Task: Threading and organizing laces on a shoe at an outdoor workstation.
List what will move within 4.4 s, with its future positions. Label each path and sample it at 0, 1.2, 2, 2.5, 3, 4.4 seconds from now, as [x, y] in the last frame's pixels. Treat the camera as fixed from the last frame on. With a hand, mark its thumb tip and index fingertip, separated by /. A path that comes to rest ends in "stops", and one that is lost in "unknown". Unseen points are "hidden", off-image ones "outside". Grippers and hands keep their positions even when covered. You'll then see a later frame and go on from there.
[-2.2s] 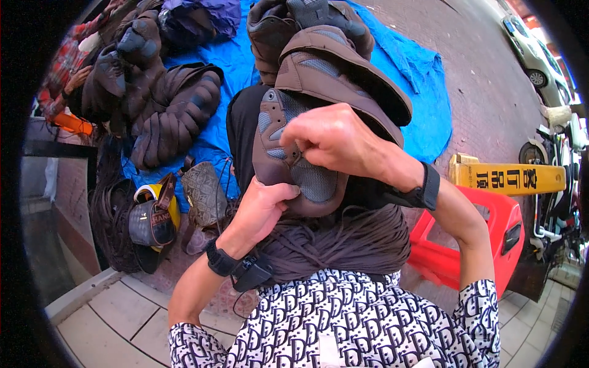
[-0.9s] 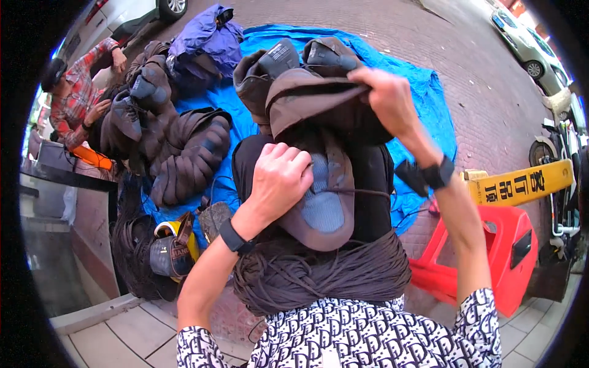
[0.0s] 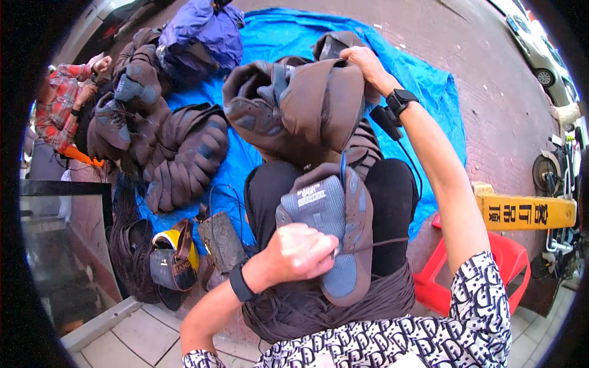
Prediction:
brown and blue mesh shoe upper: [331, 225] [312, 222] [309, 211] stops
dark brown shoelace: [368, 245] [274, 254] [293, 221] [329, 213] [523, 79] hidden
stack of brown shoe uppers: [308, 103] [333, 104] stops
left hand: [327, 251]/[329, 246] [169, 248]/[185, 247] [50, 289]/[48, 276] unknown
right hand: [344, 62]/[343, 59] [329, 267]/[323, 229] [398, 206]/[404, 207] [526, 138]/[526, 119] unknown

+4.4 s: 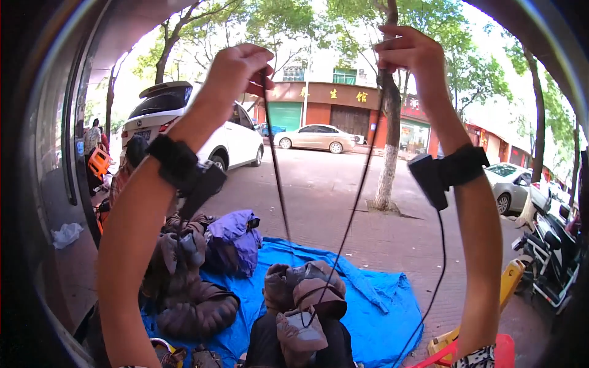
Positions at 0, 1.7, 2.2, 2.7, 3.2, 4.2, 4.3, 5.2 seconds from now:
brown and blue mesh shoe upper: [300, 336] [304, 337] [315, 349] [316, 354] [302, 355] [297, 362] [297, 363] outside
dark brown shoelace: [345, 235] [300, 328] [301, 336] [298, 339] [296, 332] [290, 337] [292, 337] [294, 342]
right hand: [386, 50]/[383, 30] [481, 218]/[480, 217] [314, 323]/[313, 324] [303, 335]/[301, 336] [300, 333]/[296, 333] [294, 333]/[290, 331] stops

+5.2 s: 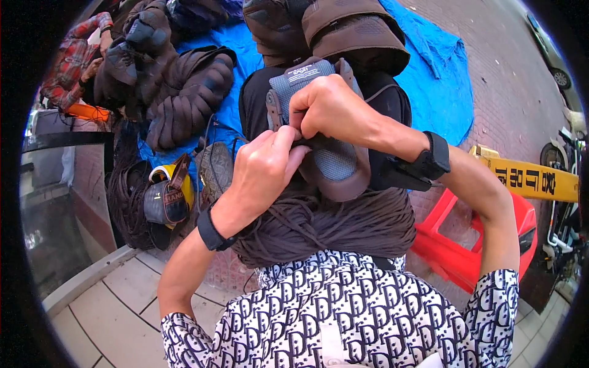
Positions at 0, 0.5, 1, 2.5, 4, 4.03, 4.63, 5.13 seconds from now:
brown and blue mesh shoe upper: [322, 138] [332, 123] [332, 125] [328, 124] [333, 132] [333, 132] [325, 131] [338, 128]
dark brown shoelace: [306, 141] [329, 118] [318, 120] [320, 130] [321, 116] [321, 116] [320, 123] [325, 112]
left hand: [301, 149]/[293, 139] [315, 112]/[315, 109] [313, 119]/[307, 99] [314, 102]/[313, 102] [325, 113]/[335, 109] [324, 113]/[334, 109] [327, 118]/[319, 118] [323, 104]/[321, 101]
right hand: [310, 128]/[300, 122] [326, 89]/[315, 84] [328, 119]/[311, 61] [340, 134]/[337, 131] [341, 122]/[344, 117] [341, 121]/[343, 117] [338, 122]/[347, 123] [330, 110]/[330, 98]

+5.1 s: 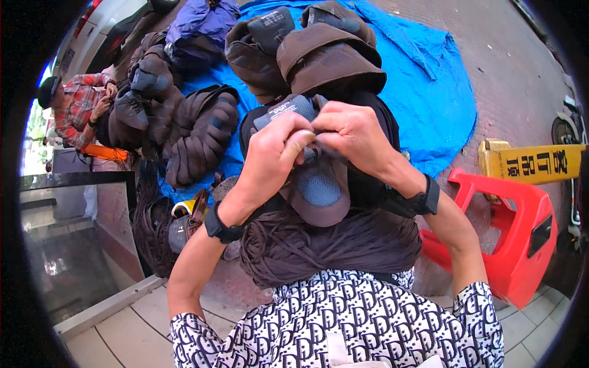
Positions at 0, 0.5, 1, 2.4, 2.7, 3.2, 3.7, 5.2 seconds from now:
brown and blue mesh shoe upper: [313, 166] [302, 162] [302, 165] [288, 155] [287, 146] [287, 146] [287, 146] [301, 158]
dark brown shoelace: [311, 145] [306, 148] [305, 140] [271, 121] [284, 107] [247, 73] [235, 42] hidden
left hand: [307, 139]/[305, 136] [296, 143]/[299, 139] [301, 140]/[306, 140] [257, 94]/[268, 101] [180, 42]/[202, 38] unknown
right hand: [316, 142]/[314, 131] [322, 146]/[319, 142] [311, 136]/[309, 127] [295, 146]/[286, 109] [294, 130]/[274, 94] [257, 82]/[232, 74] [230, 15]/[214, 35] unknown

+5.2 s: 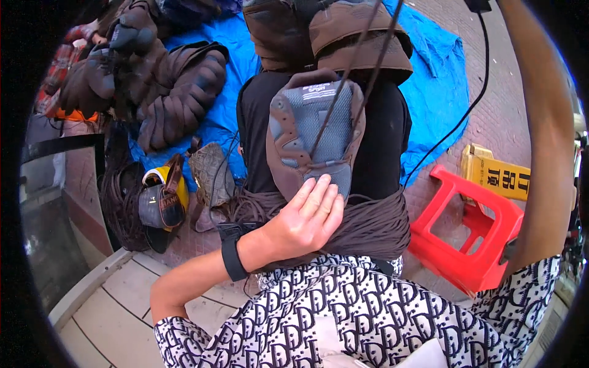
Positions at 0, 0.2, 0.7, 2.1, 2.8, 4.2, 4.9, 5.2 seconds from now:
dark brown shoelace: hidden hidden [327, 96] [315, 89] [325, 86] [307, 95] [320, 145] [314, 133]
left hand: [326, 216]/[335, 198] [322, 213]/[332, 198] [319, 206]/[332, 190] [337, 152]/[339, 149] [352, 44]/[365, 46] [253, 84]/[271, 64] [256, 217]/[270, 216] [144, 131]/[162, 123]

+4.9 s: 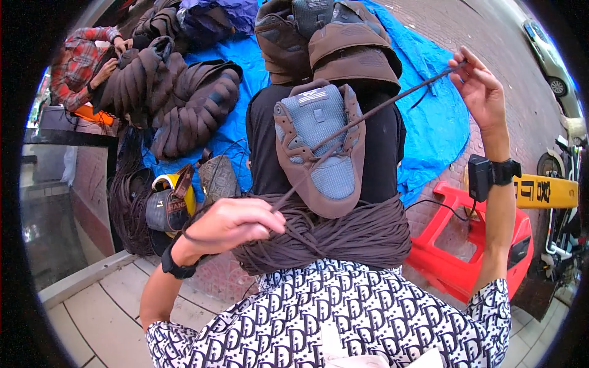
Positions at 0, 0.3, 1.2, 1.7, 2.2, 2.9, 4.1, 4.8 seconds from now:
dark brown shoelace: [324, 152] [319, 142] [312, 148] [328, 146] [317, 146] [306, 156] [319, 152] [332, 146]
left hand: [259, 221]/[272, 221] [156, 130]/[174, 125] [121, 168]/[125, 162] [97, 166]/[99, 164] [241, 120]/[246, 115] [288, 156]/[290, 150] [301, 150]/[291, 160] [322, 130]/[324, 121]
right hand: [475, 71]/[461, 51] [502, 73]/[492, 66] [504, 109]/[497, 103] [532, 135]/[532, 126] [407, 109]/[400, 103] [324, 164]/[317, 158] [343, 154]/[341, 144] [344, 144]/[342, 137]

